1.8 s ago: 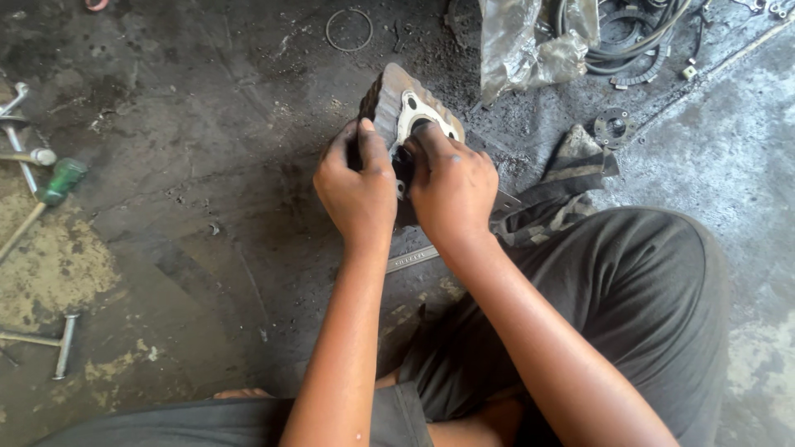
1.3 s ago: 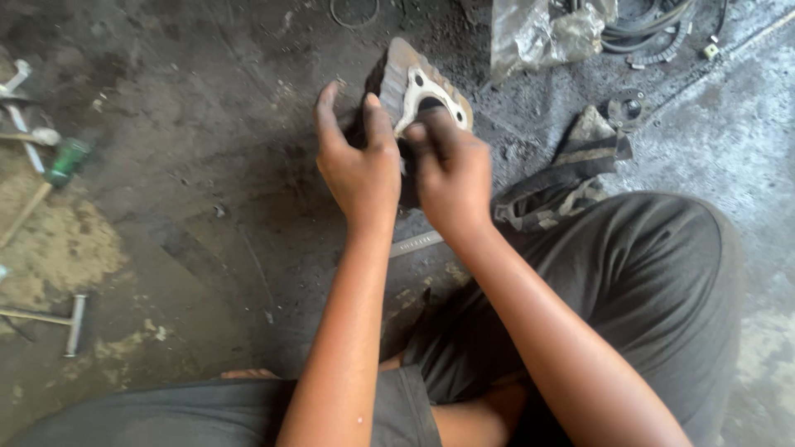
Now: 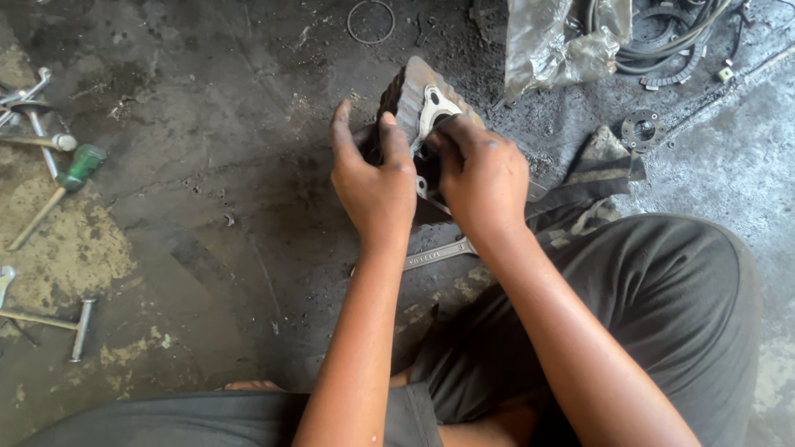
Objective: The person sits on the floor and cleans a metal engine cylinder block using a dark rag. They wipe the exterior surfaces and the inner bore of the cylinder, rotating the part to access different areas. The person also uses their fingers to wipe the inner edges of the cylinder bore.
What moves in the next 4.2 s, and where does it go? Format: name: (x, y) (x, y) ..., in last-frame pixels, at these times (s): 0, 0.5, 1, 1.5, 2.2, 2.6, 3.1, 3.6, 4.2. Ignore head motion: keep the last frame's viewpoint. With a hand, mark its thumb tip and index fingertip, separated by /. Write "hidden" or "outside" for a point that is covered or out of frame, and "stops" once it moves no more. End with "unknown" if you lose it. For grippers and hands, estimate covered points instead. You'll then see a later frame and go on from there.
small dark rag: (441, 123) (438, 121) (436, 127) (435, 124) (435, 129) (437, 125) (432, 126) (431, 127) (429, 134)
left hand: (387, 120)/(349, 99) (384, 119)/(344, 101) (383, 118)/(343, 102) (381, 114)/(342, 99) (385, 114)/(345, 97) (389, 115)/(349, 99) (386, 114)/(344, 96) (382, 114)/(337, 98) (379, 107)/(335, 90)
right hand: (436, 135)/(443, 131) (431, 144)/(439, 147) (432, 139)/(436, 133) (434, 148)/(432, 149) (438, 127)/(447, 125) (436, 139)/(440, 136) (434, 136)/(433, 132) (433, 126)/(430, 126) (436, 127)/(436, 131)

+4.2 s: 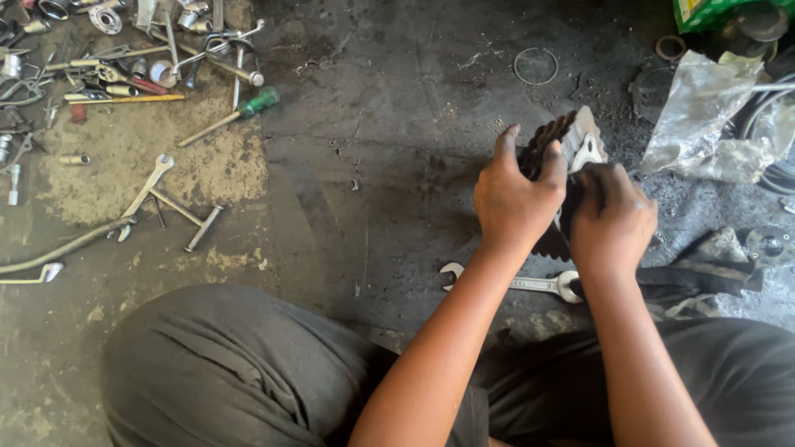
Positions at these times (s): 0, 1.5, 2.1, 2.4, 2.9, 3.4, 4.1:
left hand: (557, 145)/(515, 122) (552, 152)/(521, 125) (555, 152)/(523, 126) (555, 154)/(524, 129) (556, 151)/(525, 128) (557, 152)/(525, 126) (556, 157)/(528, 134)
right hand: (591, 176)/(589, 180) (581, 183)/(584, 182) stops

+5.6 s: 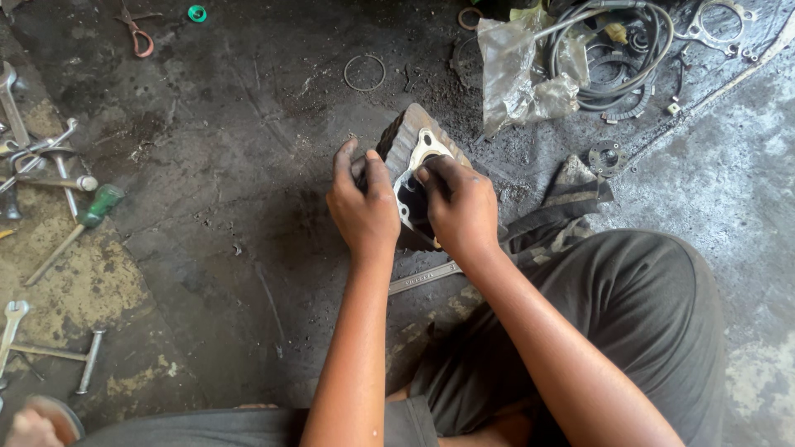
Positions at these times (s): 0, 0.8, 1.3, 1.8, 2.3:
small dark rag: (429, 165) (428, 169) (431, 164) (437, 182) (423, 183)
right hand: (421, 173)/(428, 169) (447, 187)/(439, 177) (438, 167)/(428, 171) (441, 183)/(432, 185) (431, 184)/(428, 186)

